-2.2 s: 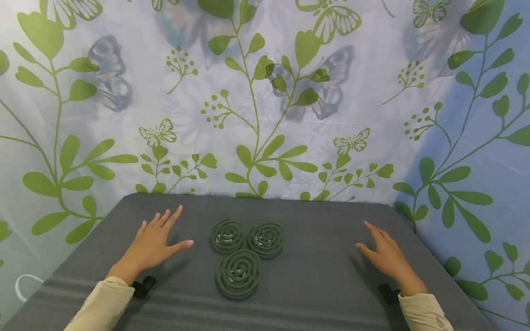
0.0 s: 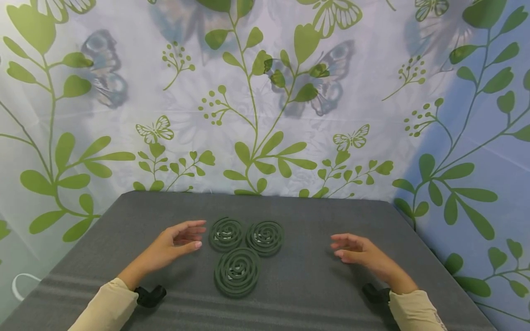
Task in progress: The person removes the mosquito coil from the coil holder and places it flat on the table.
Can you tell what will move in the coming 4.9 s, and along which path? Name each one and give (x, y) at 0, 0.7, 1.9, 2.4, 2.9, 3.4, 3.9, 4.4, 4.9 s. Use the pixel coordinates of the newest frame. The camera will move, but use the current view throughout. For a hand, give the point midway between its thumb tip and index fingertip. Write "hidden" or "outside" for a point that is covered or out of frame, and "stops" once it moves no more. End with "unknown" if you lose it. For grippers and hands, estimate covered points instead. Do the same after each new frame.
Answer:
left hand: (206, 234) (211, 240) (216, 257) (218, 261) (220, 263) (220, 265) (221, 266) stops
right hand: (338, 246) (329, 250) (309, 258) (299, 260) (289, 262) (280, 261) (271, 261) (263, 264) (260, 264)

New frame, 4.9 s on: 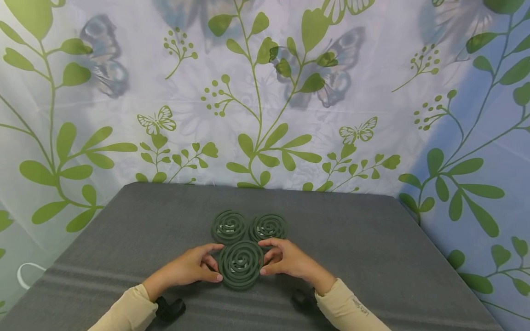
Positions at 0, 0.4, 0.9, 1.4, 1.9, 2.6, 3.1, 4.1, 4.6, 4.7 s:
green spiral mosquito coil: (241, 263) (241, 262) (241, 260) (244, 256) (253, 253) (270, 251) (282, 247) (310, 239) (319, 236) (320, 236)
left hand: (226, 262) (227, 262) (226, 258) (228, 253) (238, 251) (256, 247) (267, 244) (297, 239) (308, 234) (310, 234)
right hand: (263, 259) (263, 260) (262, 258) (264, 253) (274, 251) (291, 248) (304, 244) (330, 237) (338, 234) (339, 234)

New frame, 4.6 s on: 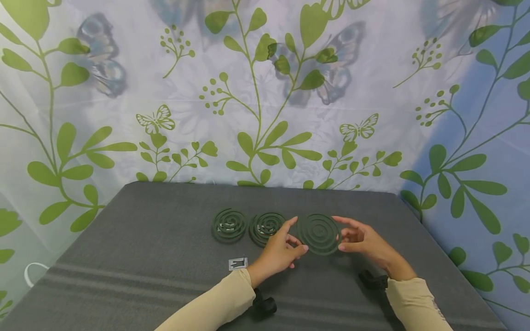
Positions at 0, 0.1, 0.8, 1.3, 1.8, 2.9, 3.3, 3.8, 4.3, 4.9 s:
left hand: (307, 233) (310, 233) (314, 231) (313, 236) (310, 240) (313, 240) (316, 238) (319, 231) (316, 228) (295, 231)
right hand: (338, 232) (339, 233) (346, 233) (344, 237) (344, 239) (346, 240) (342, 236) (339, 229) (333, 226) (318, 231)

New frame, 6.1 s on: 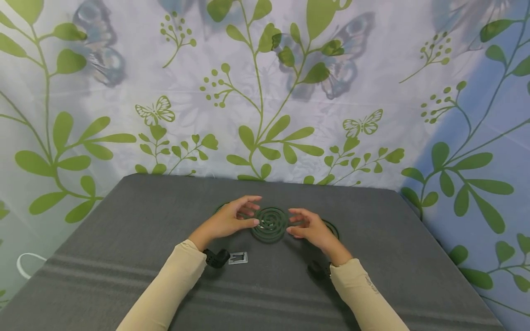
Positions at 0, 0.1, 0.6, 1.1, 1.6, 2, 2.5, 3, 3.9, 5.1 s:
green spiral mosquito coil: (269, 223) (269, 223) (269, 223) (269, 223) (269, 223) (269, 222) (269, 221) (270, 216) (284, 210) (317, 219)
left hand: (264, 210) (263, 210) (258, 211) (255, 214) (258, 220) (258, 220) (259, 219) (259, 213) (272, 207) (305, 217)
right hand: (292, 221) (290, 220) (286, 224) (286, 225) (286, 225) (287, 224) (287, 223) (289, 220) (303, 213) (335, 222)

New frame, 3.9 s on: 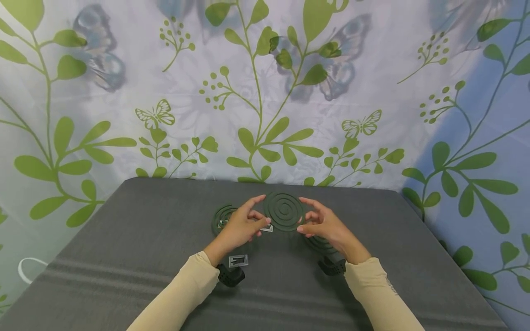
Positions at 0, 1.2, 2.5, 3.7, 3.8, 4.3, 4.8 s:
green spiral mosquito coil: (283, 211) (316, 220) (345, 232) (365, 236) (365, 236) stops
left hand: (272, 208) (305, 219) (334, 232) (353, 237) (354, 238) (354, 242) (352, 245)
right hand: (302, 214) (334, 223) (365, 232) (386, 237) (387, 238) stops

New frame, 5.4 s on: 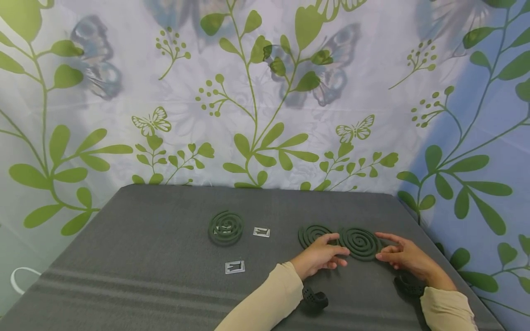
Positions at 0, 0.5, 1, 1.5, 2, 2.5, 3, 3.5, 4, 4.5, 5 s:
left hand: (348, 244) (349, 239) (346, 234) (341, 231) (332, 220) (311, 219) (287, 219) (260, 216) (233, 203) (215, 204) (208, 214)
right hand: (382, 246) (383, 242) (374, 235) (367, 229) (356, 226) (343, 229) (332, 234) (318, 236) (298, 232) (279, 231) (262, 228)

